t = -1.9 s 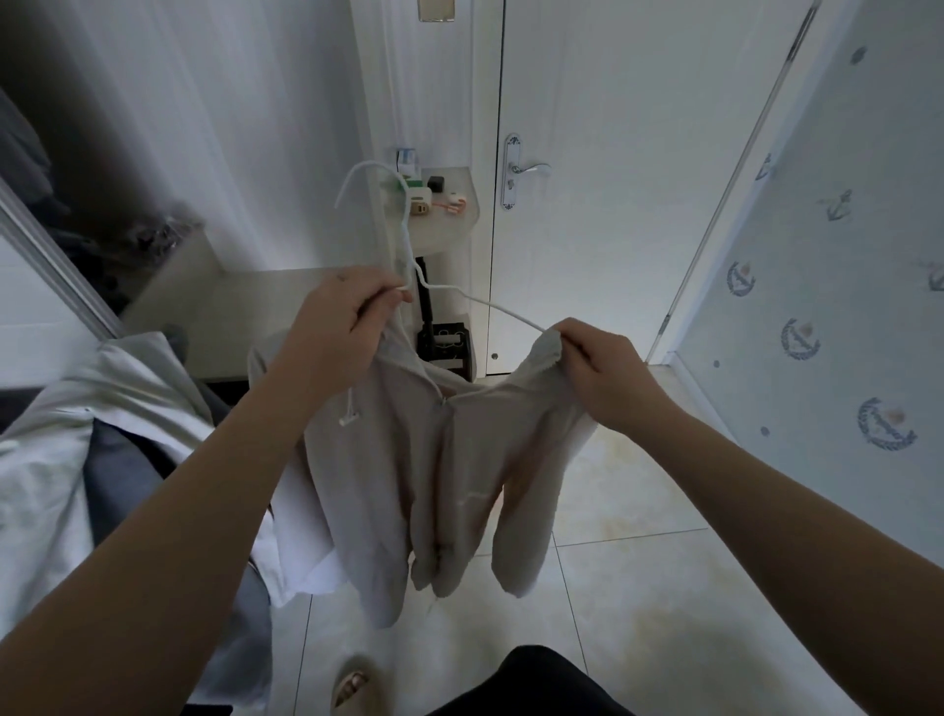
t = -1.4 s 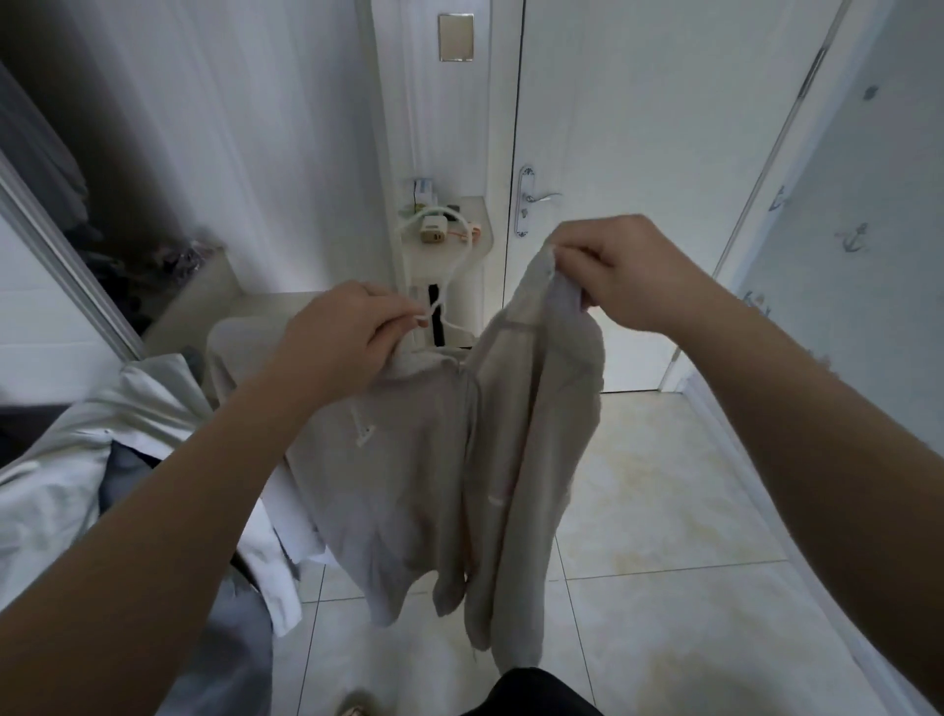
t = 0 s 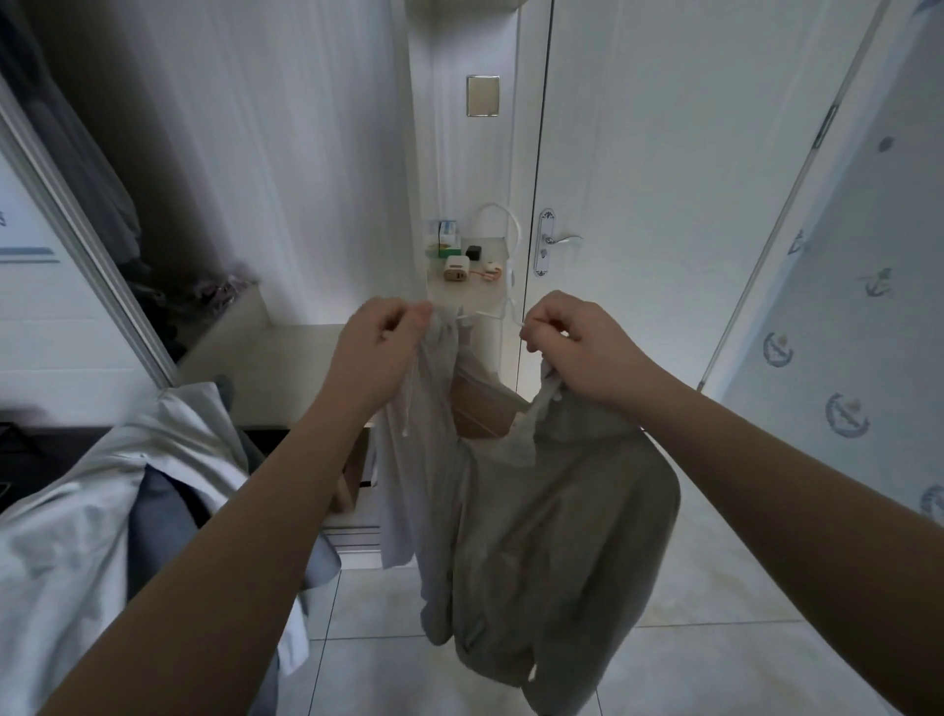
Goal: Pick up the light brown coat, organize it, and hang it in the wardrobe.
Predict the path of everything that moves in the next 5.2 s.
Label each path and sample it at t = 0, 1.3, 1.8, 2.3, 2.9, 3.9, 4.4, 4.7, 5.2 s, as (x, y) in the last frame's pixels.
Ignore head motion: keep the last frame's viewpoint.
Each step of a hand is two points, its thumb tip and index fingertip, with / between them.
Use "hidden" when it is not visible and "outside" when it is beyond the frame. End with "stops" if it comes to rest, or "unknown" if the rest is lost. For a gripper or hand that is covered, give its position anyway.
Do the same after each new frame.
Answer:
light brown hooded coat: (516, 509) (329, 183) (229, 28) outside outside (36, 16) (39, 18) (77, 54) (77, 54)
white wire hanger: (504, 313) outside outside outside outside outside outside outside hidden
left hand: (425, 305)/(429, 323) outside outside outside outside outside outside outside outside
right hand: (528, 325)/(529, 339) (315, 7)/(319, 33) outside outside outside outside outside outside outside

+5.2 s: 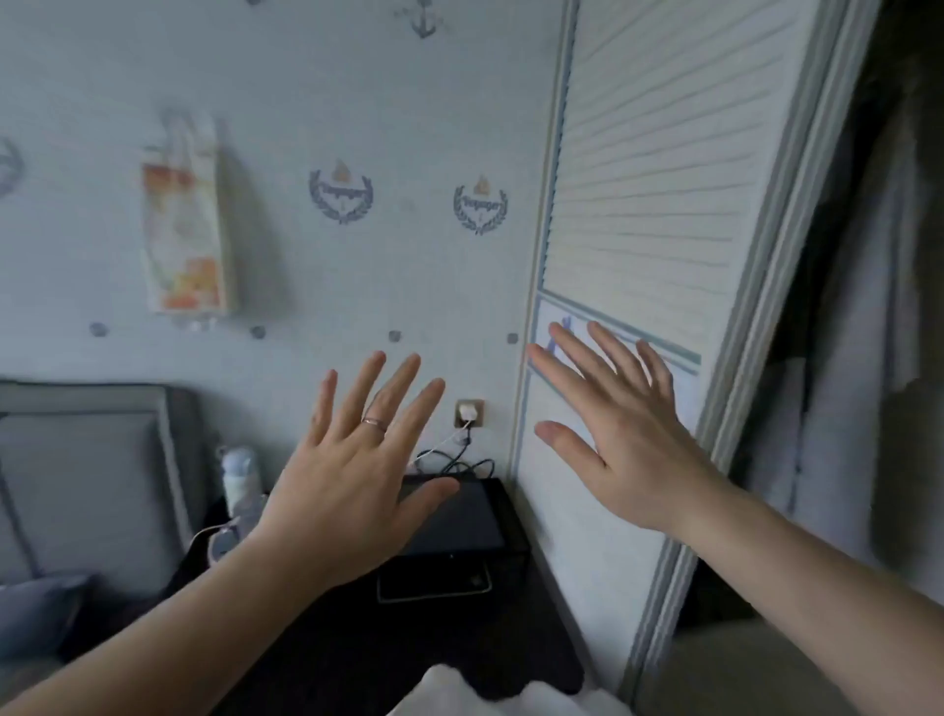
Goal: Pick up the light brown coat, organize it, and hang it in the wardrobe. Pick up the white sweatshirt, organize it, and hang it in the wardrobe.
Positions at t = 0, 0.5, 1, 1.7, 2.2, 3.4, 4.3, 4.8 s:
left hand: (456, 478)/(434, 384) outside unknown
right hand: (545, 421)/(533, 355) outside outside unknown

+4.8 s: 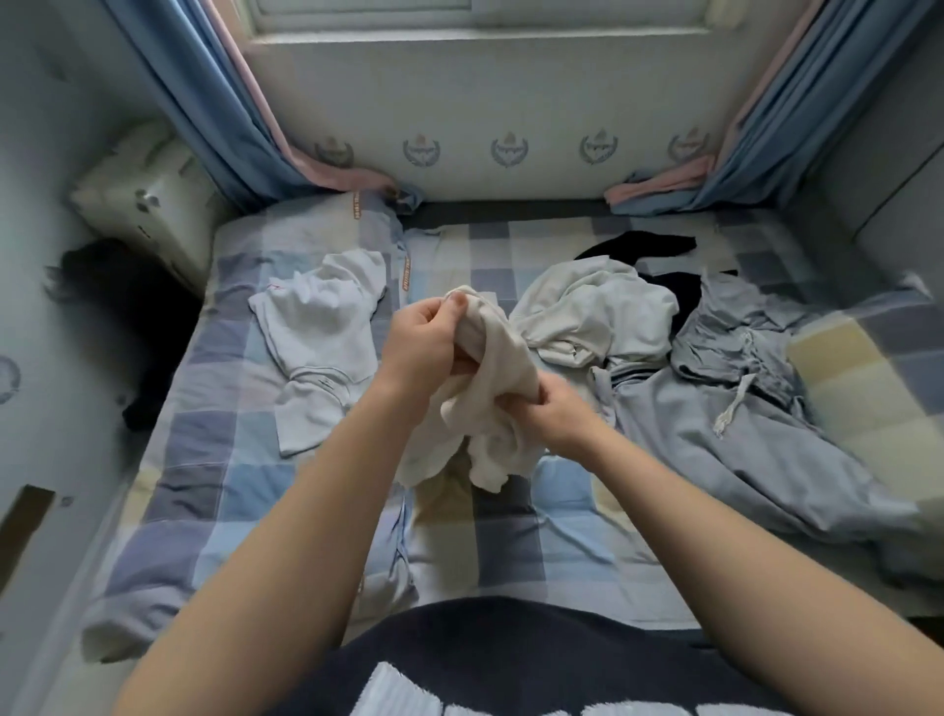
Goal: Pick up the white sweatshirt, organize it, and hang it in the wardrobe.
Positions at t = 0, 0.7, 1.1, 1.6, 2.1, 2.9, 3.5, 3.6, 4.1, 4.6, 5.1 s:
white sweatshirt with black lettering: (475, 391) (494, 280) (507, 276) (503, 361) (470, 380) (531, 362) (510, 388) (488, 414) (479, 411) (560, 409) (480, 472)
left hand: (458, 296)/(476, 324) (490, 379)/(452, 350) (463, 372)/(471, 384) (454, 302)/(473, 309) (422, 255)/(437, 256) (533, 337)/(496, 327) (485, 321)/(507, 316) (487, 308)/(510, 306) (445, 278)/(447, 262) (545, 434)/(526, 404) (451, 342)/(468, 348)
right hand: (498, 399)/(493, 391) (492, 118)/(486, 113) (532, 98)/(535, 94) (532, 224)/(523, 215) (513, 392)/(510, 391) (549, 221)/(535, 227) (547, 360)/(547, 347) (517, 429)/(529, 397) (538, 386)/(541, 409) (612, 249)/(591, 274) (511, 492)/(524, 447)

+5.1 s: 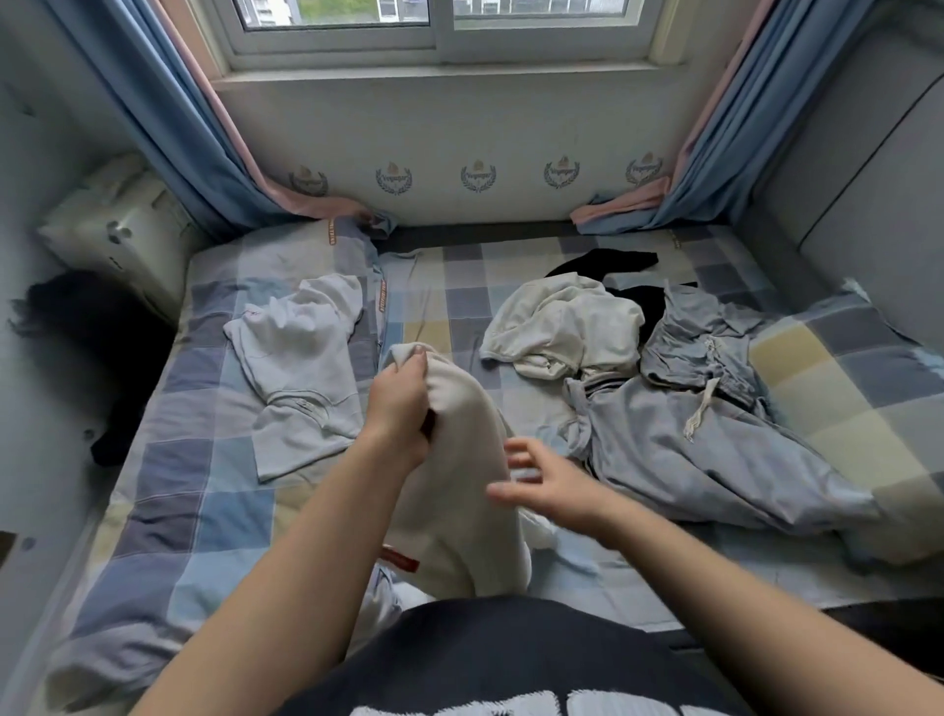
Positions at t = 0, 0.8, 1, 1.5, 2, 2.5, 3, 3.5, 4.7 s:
white sweatshirt with black lettering: (457, 480) (488, 453) (505, 430) (490, 463) (408, 476) (408, 485) outside hidden hidden
left hand: (422, 352)/(438, 357) (456, 405)/(447, 435) (505, 450)/(494, 438) (453, 380)/(463, 382) (401, 349)/(432, 346) (323, 363)/(348, 348) (556, 492)/(540, 506) unknown
right hand: (483, 491)/(496, 450) (511, 414)/(504, 401) (514, 398)/(502, 398) (523, 451)/(517, 445) (460, 440)/(454, 435) (552, 432)/(564, 456) outside unknown

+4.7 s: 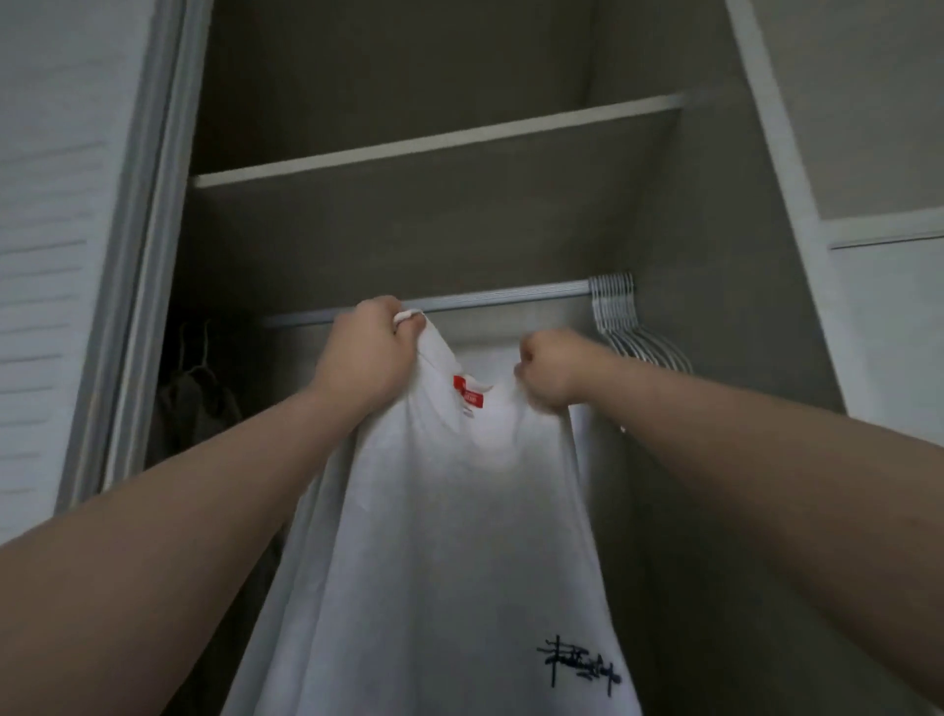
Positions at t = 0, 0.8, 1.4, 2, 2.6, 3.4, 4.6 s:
white sweatshirt with black lettering: (450, 546) (434, 511) (415, 526) (448, 570) outside hidden hidden
white wire hanger: hidden hidden (580, 344) (574, 295) outside hidden hidden
left hand: (416, 311)/(409, 336) (444, 338)/(421, 363) (438, 352)/(417, 378) (474, 363)/(450, 398) (795, 401)/(735, 501) unknown
right hand: (522, 363)/(528, 371) (625, 322)/(620, 314) (623, 319)/(616, 316) (640, 315)/(628, 327) unknown

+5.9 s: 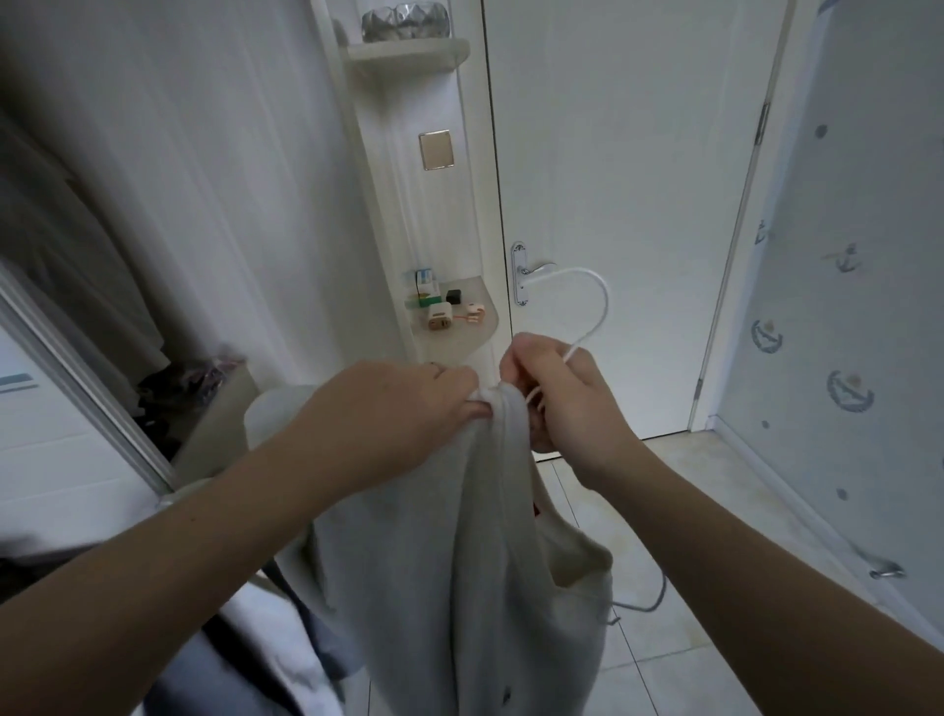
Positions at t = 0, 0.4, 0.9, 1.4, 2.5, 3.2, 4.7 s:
white sweatshirt with black lettering: (457, 554) (445, 603) (442, 635) (417, 653) (516, 615) (499, 642) (465, 648)
white wire hanger: (524, 410) (449, 389) (438, 452) (399, 506) (542, 481) (527, 488) (453, 473)
left hand: (491, 408)/(451, 399) (413, 400)/(394, 444) (413, 466)/(405, 493) (370, 525)/(373, 521) (353, 499)/(368, 495) (314, 550)/(324, 534) (344, 513)/(354, 513)
right hand: (512, 340)/(512, 389) (471, 529)/(468, 478) (471, 594)/(483, 597) (561, 564)/(558, 556) (533, 458)/(520, 482) (526, 466)/(517, 487) (539, 526)/(525, 504)

